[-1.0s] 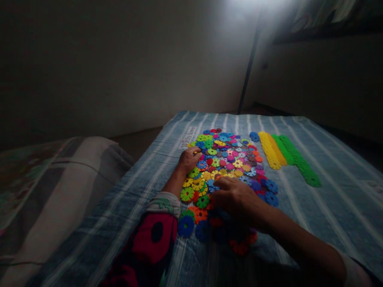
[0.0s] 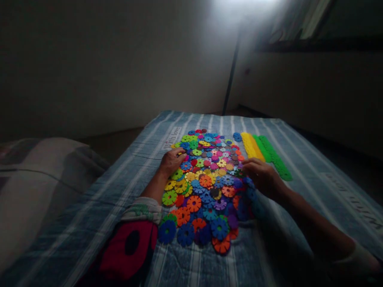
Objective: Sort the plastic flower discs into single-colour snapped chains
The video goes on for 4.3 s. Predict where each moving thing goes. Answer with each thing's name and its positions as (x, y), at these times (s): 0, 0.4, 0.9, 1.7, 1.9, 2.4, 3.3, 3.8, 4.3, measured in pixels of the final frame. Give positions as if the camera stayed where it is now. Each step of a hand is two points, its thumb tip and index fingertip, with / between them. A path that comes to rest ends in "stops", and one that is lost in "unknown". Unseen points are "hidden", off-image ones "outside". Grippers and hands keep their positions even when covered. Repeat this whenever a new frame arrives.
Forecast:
green flower disc: (238, 172) (287, 171) (288, 181) (288, 181) (288, 181) (288, 181) (288, 181) (288, 181) hidden
green flower disc: (194, 144) (194, 144) (194, 144) (194, 144) (194, 144) (194, 144) (196, 148) (255, 155) (288, 176)
right hand: (246, 169)/(243, 175) (291, 166)/(292, 175) (287, 169)/(286, 174) (196, 189)/(198, 192) (183, 196)/(187, 193) (182, 190)/(184, 185) (200, 150)/(203, 152) (256, 151)/(254, 154) (283, 171)/(286, 175)

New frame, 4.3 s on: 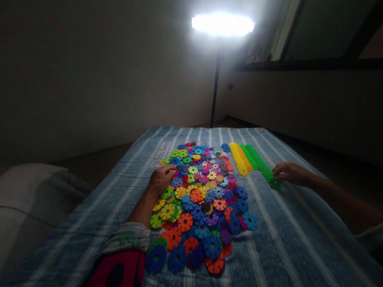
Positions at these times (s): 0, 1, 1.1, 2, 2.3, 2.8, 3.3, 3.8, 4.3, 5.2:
green flower disc: (275, 183) (276, 191) (276, 191) hidden hidden hidden hidden hidden hidden hidden
green flower disc: hidden (187, 163) (191, 164) (224, 169) (270, 179) (277, 187) hidden hidden hidden hidden
right hand: (271, 178)/(274, 181) (191, 159)/(193, 161) unknown

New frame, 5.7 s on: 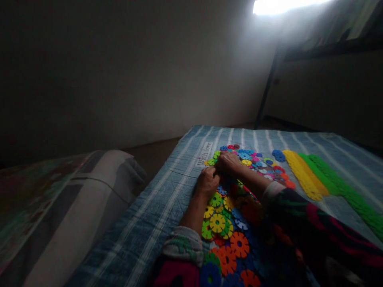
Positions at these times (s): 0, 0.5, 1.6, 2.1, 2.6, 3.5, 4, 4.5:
green flower disc: hidden (222, 166) outside outside outside outside hidden hidden
green flower disc: hidden hidden hidden hidden (215, 183) (326, 205) outside outside
left hand: (217, 174)/(221, 176) (218, 174)/(222, 175) (220, 170)/(221, 168) (218, 170)/(222, 169) (210, 159)/(215, 161) (219, 160)/(220, 162) unknown
right hand: (219, 162)/(221, 163) (225, 161)/(224, 162) outside (327, 202)/(327, 207) (223, 185)/(224, 187) (321, 200)/(324, 205) outside outside

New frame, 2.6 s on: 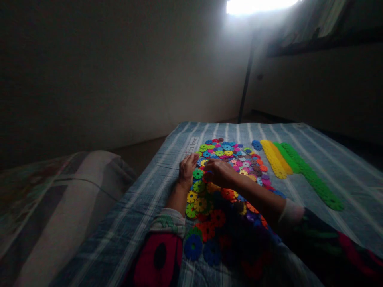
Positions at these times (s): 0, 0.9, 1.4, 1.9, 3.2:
green flower disc: (198, 174) (282, 181) (340, 201) (340, 207) (340, 207)
right hand: (204, 175)/(207, 177) (281, 178)/(283, 182) (336, 194)/(338, 199) (334, 190)/(330, 192) (211, 192)/(209, 189)

